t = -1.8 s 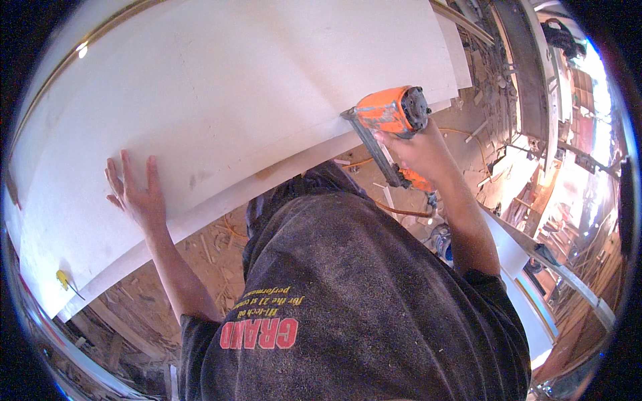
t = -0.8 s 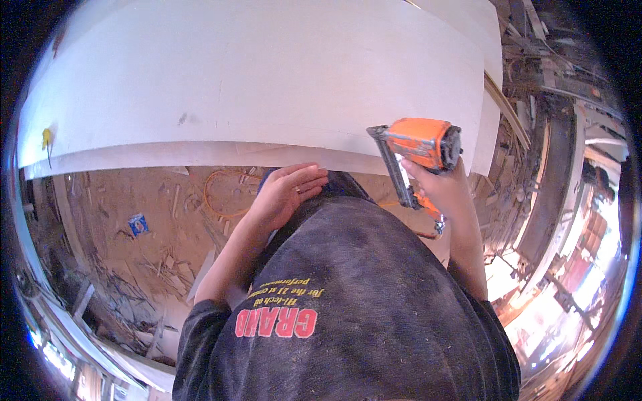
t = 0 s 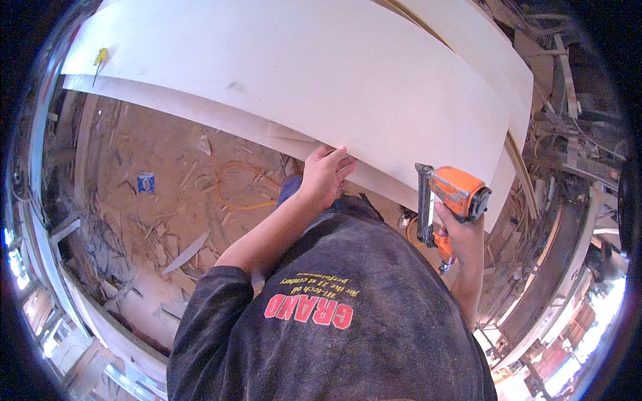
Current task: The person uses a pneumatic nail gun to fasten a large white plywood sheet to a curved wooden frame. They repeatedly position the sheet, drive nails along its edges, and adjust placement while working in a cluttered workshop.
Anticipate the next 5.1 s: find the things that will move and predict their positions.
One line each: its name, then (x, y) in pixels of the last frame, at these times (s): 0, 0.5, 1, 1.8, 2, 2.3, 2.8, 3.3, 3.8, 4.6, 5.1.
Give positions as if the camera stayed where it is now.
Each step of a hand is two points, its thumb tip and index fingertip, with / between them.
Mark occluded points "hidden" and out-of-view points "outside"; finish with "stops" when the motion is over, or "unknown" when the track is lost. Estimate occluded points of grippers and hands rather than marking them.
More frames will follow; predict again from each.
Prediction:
orange pneumatic nail gun: (454, 195) (413, 166) (396, 151) (388, 147) (391, 148) (381, 141) (342, 118) (304, 127) (310, 129) (304, 120) (277, 108)
left hand: (343, 147)/(343, 148) (269, 129)/(271, 138) (263, 108)/(266, 111) (272, 110)/(277, 113) (273, 112)/(280, 115) (213, 102)/(220, 106) (195, 96)/(201, 99) (199, 96)/(209, 97) (201, 98)/(210, 101) (179, 93)/(187, 98) (174, 89)/(182, 94)
right hand: (438, 209)/(445, 200) (400, 183)/(409, 170) (380, 168)/(394, 157) (372, 162)/(388, 151) (376, 162)/(391, 150) (362, 156)/(377, 148) (315, 124)/(333, 122) (277, 131)/(288, 138) (283, 135)/(295, 139) (277, 124)/(289, 130) (249, 116)/(265, 122)

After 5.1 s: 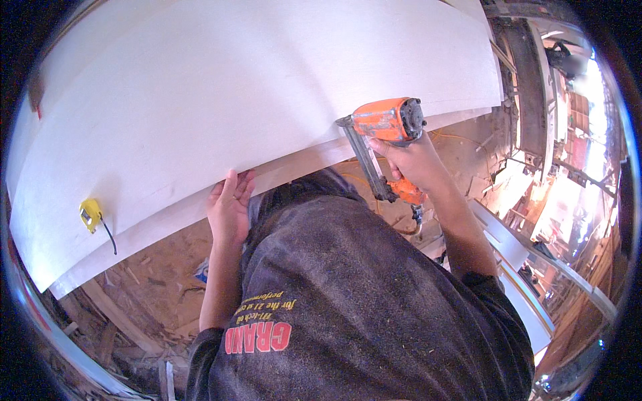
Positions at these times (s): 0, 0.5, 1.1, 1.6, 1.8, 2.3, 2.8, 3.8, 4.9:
orange pneumatic nail gun: (386, 124) (374, 125) (356, 128) (323, 131) (317, 128) (321, 123) (345, 118) (299, 126) (452, 76)
left hand: (228, 173)/(235, 171) (228, 171)/(236, 170) (234, 168)/(241, 167) (223, 171)/(228, 167) (222, 171)/(226, 167) (234, 167)/(238, 163) (239, 168)/(247, 164) (229, 181)/(236, 180) (261, 148)/(266, 143)
right hand: (374, 141)/(377, 138) (358, 142)/(363, 132) (342, 146)/(347, 131) (314, 157)/(317, 136) (310, 156)/(313, 134) (315, 155)/(317, 130) (338, 149)/(339, 126) (305, 170)/(300, 140) (440, 94)/(441, 87)

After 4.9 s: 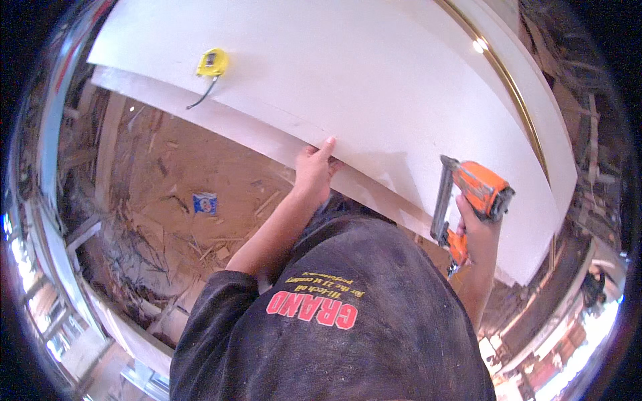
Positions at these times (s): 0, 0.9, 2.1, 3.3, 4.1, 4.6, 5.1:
orange pneumatic nail gun: (478, 192) (468, 176) (429, 138) (360, 87) (339, 69) (336, 64) (331, 61)
yellow tape measure: (213, 63) (243, 51) outside stops
left hand: (330, 137)/(334, 139) (271, 73)/(259, 47) (234, 52)/(240, 17) (198, 63)/(212, 56) (208, 64)/(221, 56) (208, 66)/(223, 54) (206, 63)/(215, 51)
right hand: (460, 197)/(465, 196) (452, 179)/(461, 179) (404, 131)/(412, 139) (331, 89)/(345, 90) (308, 72)/(325, 80) (304, 70)/(323, 76) (300, 70)/(321, 72)

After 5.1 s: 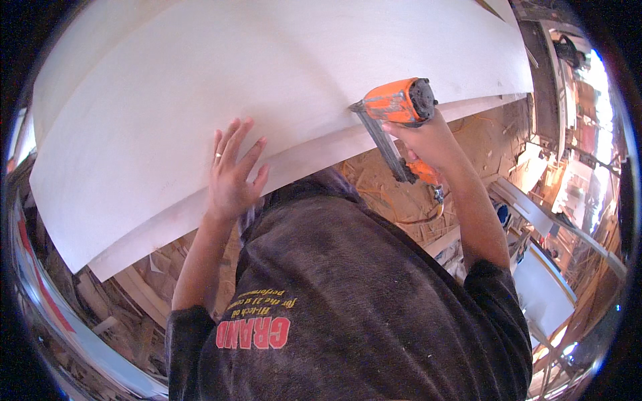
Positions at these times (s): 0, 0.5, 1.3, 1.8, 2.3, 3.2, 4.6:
orange pneumatic nail gun: (398, 107) (366, 111) (356, 112) (345, 110) (323, 111) (317, 37) (285, 44)
left hand: (260, 164)/(264, 148) (246, 159)/(252, 157) (252, 151)/(251, 147) (241, 163)/(246, 162) (225, 172)/(232, 172) (261, 144)/(284, 138) (250, 78)/(265, 81)
right hand: (385, 125)/(390, 116) (355, 135)/(359, 118) (351, 138)/(355, 116) (340, 137)/(343, 115) (325, 142)/(328, 115) (295, 63)/(307, 69) (331, 132)/(339, 103)

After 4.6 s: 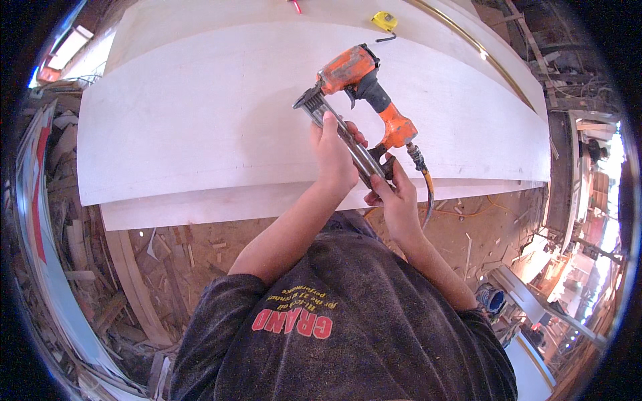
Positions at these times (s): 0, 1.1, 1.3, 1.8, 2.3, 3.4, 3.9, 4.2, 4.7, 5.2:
orange pneumatic nail gun: (361, 95) (338, 67) (338, 67) (338, 67) hidden hidden hidden hidden hidden hidden
left hand: (327, 112)/(336, 119) (312, 117)/(315, 101) (377, 186)/(376, 185) (415, 276)/(415, 267) (402, 289)/(403, 279) (413, 272)/(406, 266) (479, 263)/(478, 260) (484, 277)/(482, 270) (477, 264)/(472, 259) (527, 232)/(525, 228)
right hand: (374, 176)/(384, 156) (399, 240)/(400, 234) (402, 255)/(401, 253) (399, 336)/(397, 336) (296, 323)/(292, 321) (406, 335)/(404, 334) (398, 336)/(397, 334) (426, 326)/(423, 326) (482, 322)/(483, 321) (481, 297)/(479, 296)

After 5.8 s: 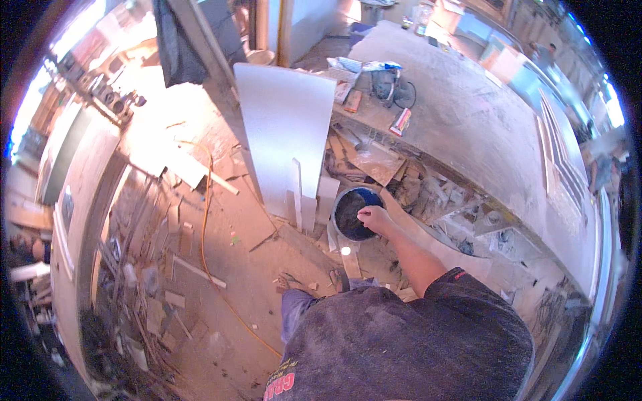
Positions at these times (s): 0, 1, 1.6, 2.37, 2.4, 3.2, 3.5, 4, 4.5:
small white wooden panel: (284, 130) (284, 139) (266, 153) (266, 166) (265, 166) (264, 163) (264, 146) (286, 122) (286, 122)
strip of nails: hidden hidden hidden (290, 135) (290, 135) (321, 148) (363, 207) (358, 344) hidden
left hand: (288, 343)/(288, 347) (312, 109)/(302, 77) (312, 106)/(301, 81) (310, 107)/(301, 85) (310, 107)/(301, 86) (309, 108)/(298, 84) (304, 108)/(296, 77) (295, 199)/(299, 199) (276, 247)/(273, 247)
right hand: (359, 217)/(360, 218) (373, 247)/(374, 245) (355, 180)/(354, 182) (293, 138)/(297, 135) (293, 139)/(297, 134) (319, 148)/(320, 148) (363, 207)/(365, 213) (345, 344)/(345, 346) (320, 368)/(319, 375)

